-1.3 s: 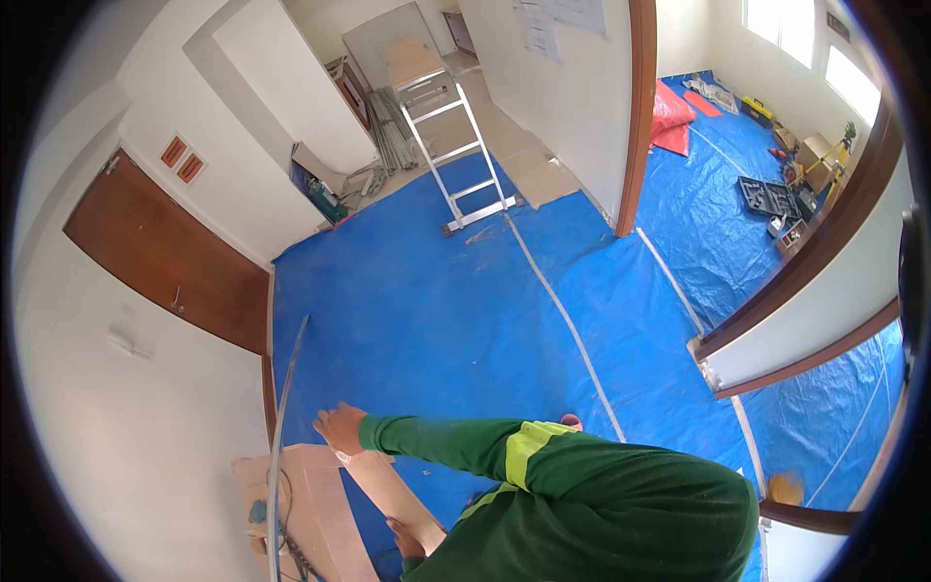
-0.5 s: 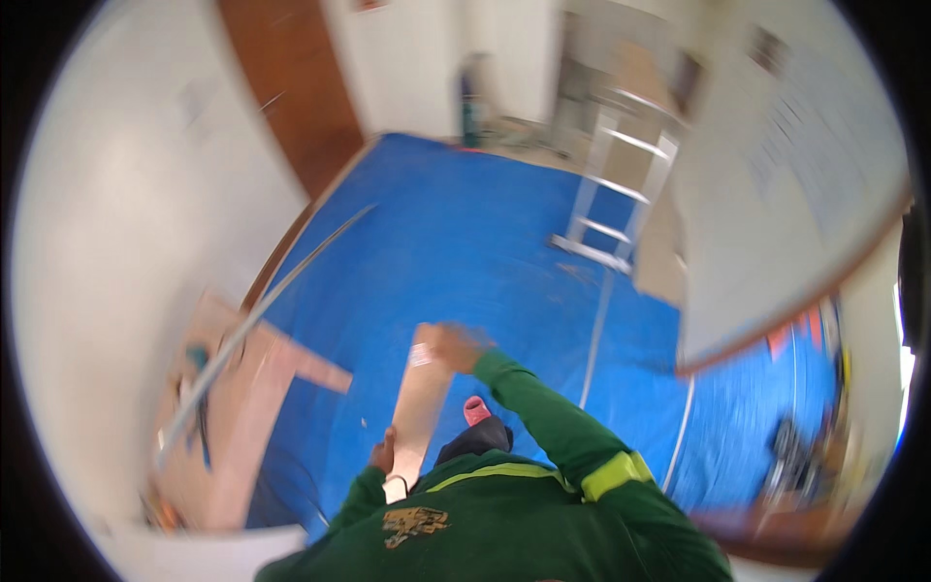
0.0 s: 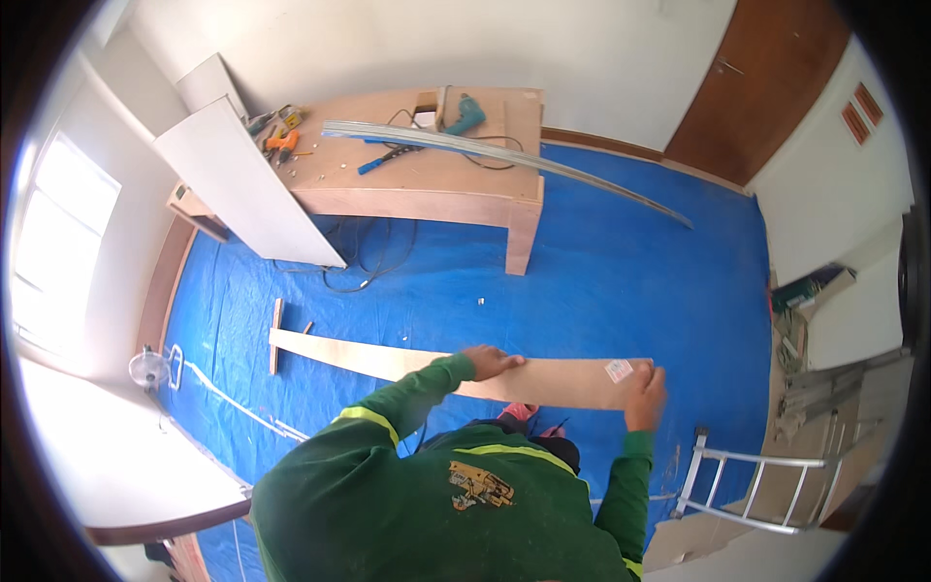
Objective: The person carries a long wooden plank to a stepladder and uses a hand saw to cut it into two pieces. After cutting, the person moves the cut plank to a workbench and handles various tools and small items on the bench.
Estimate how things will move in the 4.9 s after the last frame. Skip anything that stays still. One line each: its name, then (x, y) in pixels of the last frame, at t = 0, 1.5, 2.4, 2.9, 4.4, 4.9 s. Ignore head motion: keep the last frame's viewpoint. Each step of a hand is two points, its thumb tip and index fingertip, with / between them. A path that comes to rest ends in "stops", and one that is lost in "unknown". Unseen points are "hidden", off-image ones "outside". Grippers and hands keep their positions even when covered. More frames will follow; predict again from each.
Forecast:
long plywood plank with crosspiece: (436, 371) (556, 356) (773, 448) (767, 446) (804, 460) (804, 460)
left hand: (521, 361)/(509, 363) (529, 338)/(509, 343) (799, 437)/(782, 419) (791, 434)/(775, 425) (834, 488)/(838, 476) (854, 483)/(852, 469)
right hand: (644, 366)/(646, 375) (719, 417)/(736, 430) outside outside (774, 537)/(765, 539) (779, 546)/(771, 551)

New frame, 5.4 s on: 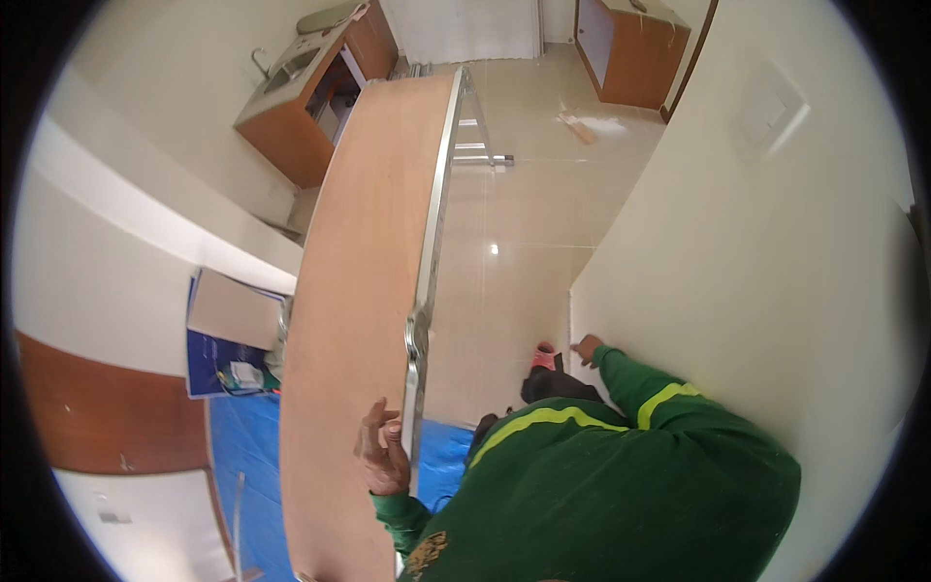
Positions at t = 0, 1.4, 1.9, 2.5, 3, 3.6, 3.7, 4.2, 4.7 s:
hand saw with wooden handle: (637, 6) (637, 6) (637, 6) (637, 6) (637, 6) outside outside outside outside
left hand: (394, 420)/(381, 401) (477, 47)/(465, 44) (461, 95)/(440, 94) (436, 100)/(414, 110) (478, 96)/(461, 98) (678, 154)/(680, 170) (675, 153)/(677, 169) (631, 160)/(628, 180) (614, 167)/(612, 188)
right hand: (568, 345)/(578, 357) (610, 232)/(610, 242) (619, 194)/(621, 205) (618, 138)/(622, 148) (639, 30)/(644, 26) (633, 12)/(637, 7) (627, 8)/(631, 4) outside outside

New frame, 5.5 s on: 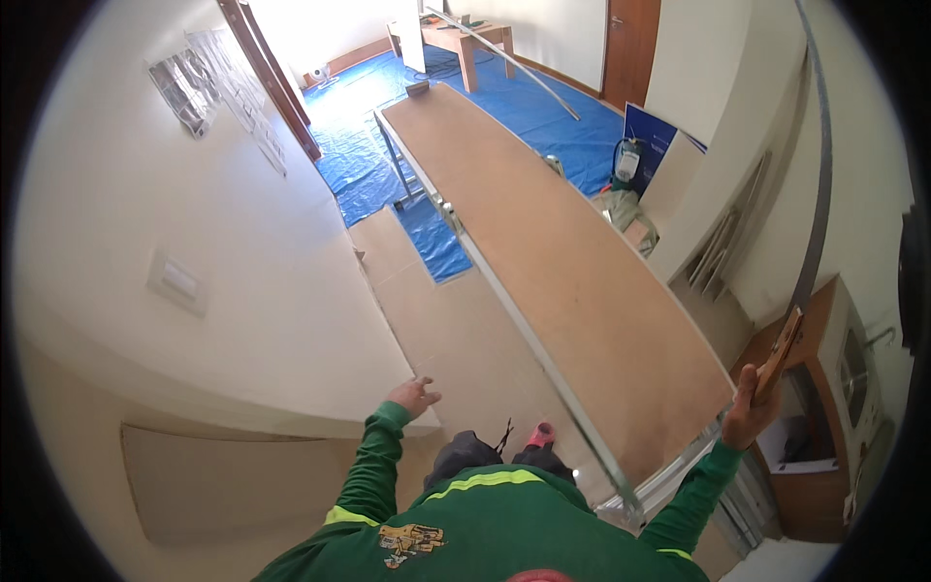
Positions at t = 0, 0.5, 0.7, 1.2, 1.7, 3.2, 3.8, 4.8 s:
hand saw with wooden handle: (812, 262) (650, 133) (551, 60) (441, 63) (402, 40) (360, 49) (379, 46) (382, 50)
left hand: (438, 395)/(428, 379) (403, 354)/(401, 361) (389, 321)/(390, 330) (363, 252)/(364, 261) (324, 230)/(326, 244) (318, 159)/(317, 167) (332, 145)/(330, 150) (341, 111)/(340, 116)
right hand: (755, 359)/(751, 378) (649, 275)/(661, 297) (573, 197)/(587, 221) (459, 123)/(479, 138) (412, 71)/(430, 84) (363, 63)/(365, 68) (379, 58)/(380, 64) (377, 56)/(379, 59)

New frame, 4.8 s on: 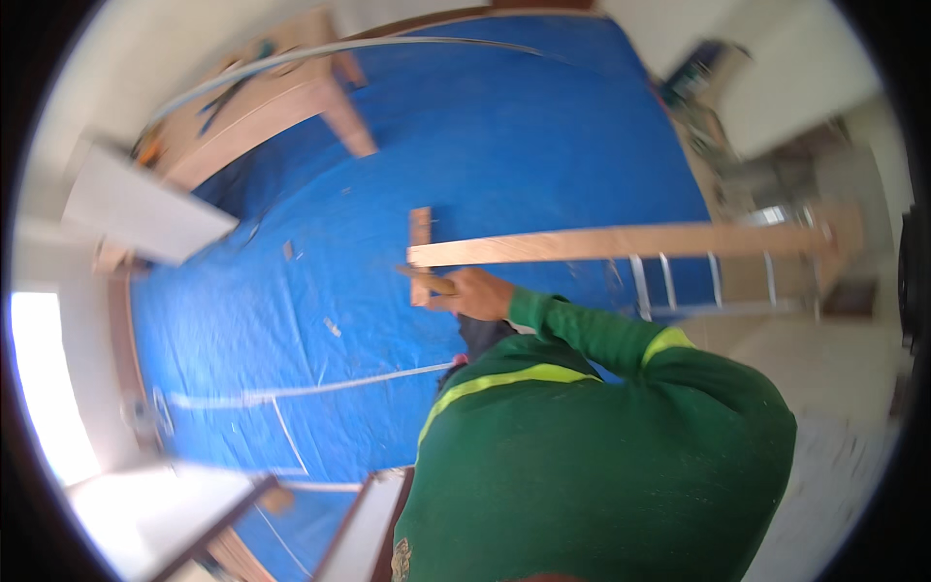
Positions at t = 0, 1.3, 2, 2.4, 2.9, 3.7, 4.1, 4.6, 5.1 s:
long plywood plank with crosspiece: (618, 242) (618, 242) (739, 220) (666, 224) (689, 221) (698, 226) (691, 230) (691, 226) (701, 227)
hand saw with wooden handle: (426, 278) (768, 439) (830, 361) (847, 311) (847, 295) (845, 302) (842, 282) (845, 255) (843, 253)
left hand: (426, 435)/(433, 436) (700, 343)/(705, 315) (809, 274)/(817, 235) (819, 256)/(819, 222) (820, 222)/(808, 213) (824, 223)/(811, 218) stops
right hand: (437, 306)/(439, 301) (758, 449)/(753, 462) (810, 402)/(806, 414) (836, 347)/(832, 360) (843, 323)/(841, 334) (841, 343)/(849, 331) (838, 321)/(846, 308) (842, 292)/(849, 279) (838, 283)/(843, 271)

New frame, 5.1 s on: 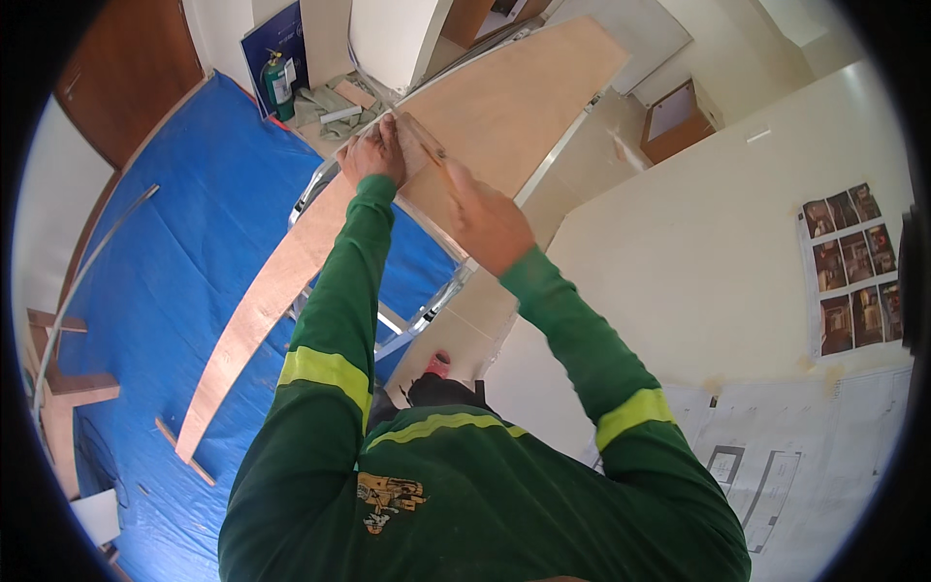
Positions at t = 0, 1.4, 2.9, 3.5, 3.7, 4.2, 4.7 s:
long plywood plank with crosspiece: (269, 295) (255, 323) stops
hand saw with wooden handle: (425, 143) (482, 236) (405, 130) (411, 138) (473, 205) (432, 162) (409, 134)
right hand: (459, 208)/(459, 172) (534, 319)/(537, 280) (454, 190)/(461, 167) (460, 195)/(464, 167) (541, 292)/(543, 255) (490, 229)/(492, 197) (459, 190)/(463, 166)

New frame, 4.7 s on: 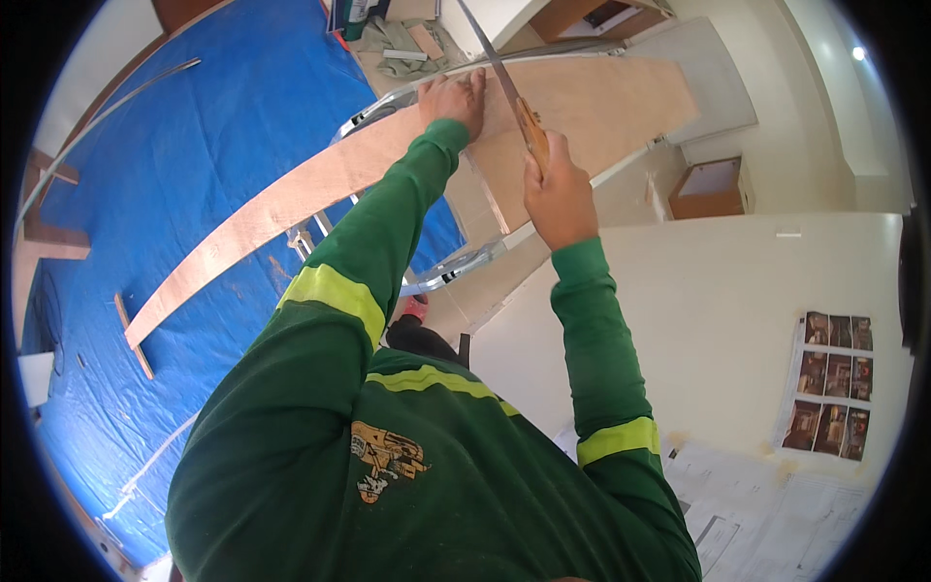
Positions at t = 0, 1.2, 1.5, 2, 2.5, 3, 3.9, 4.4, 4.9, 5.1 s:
hand saw with wooden handle: (511, 95) (508, 90) (552, 188) (553, 207) (534, 168) (515, 98) (556, 197) (562, 224) (536, 176) (543, 177)
right hand: (535, 168)/(548, 147) (537, 167)/(551, 145) (578, 287)/(593, 256) (585, 315)/(599, 286) (563, 260)/(577, 231) (535, 162)/(548, 143) (581, 294)/(596, 261) (587, 320)/(602, 287) (561, 254)/(574, 226) (566, 262)/(579, 232)

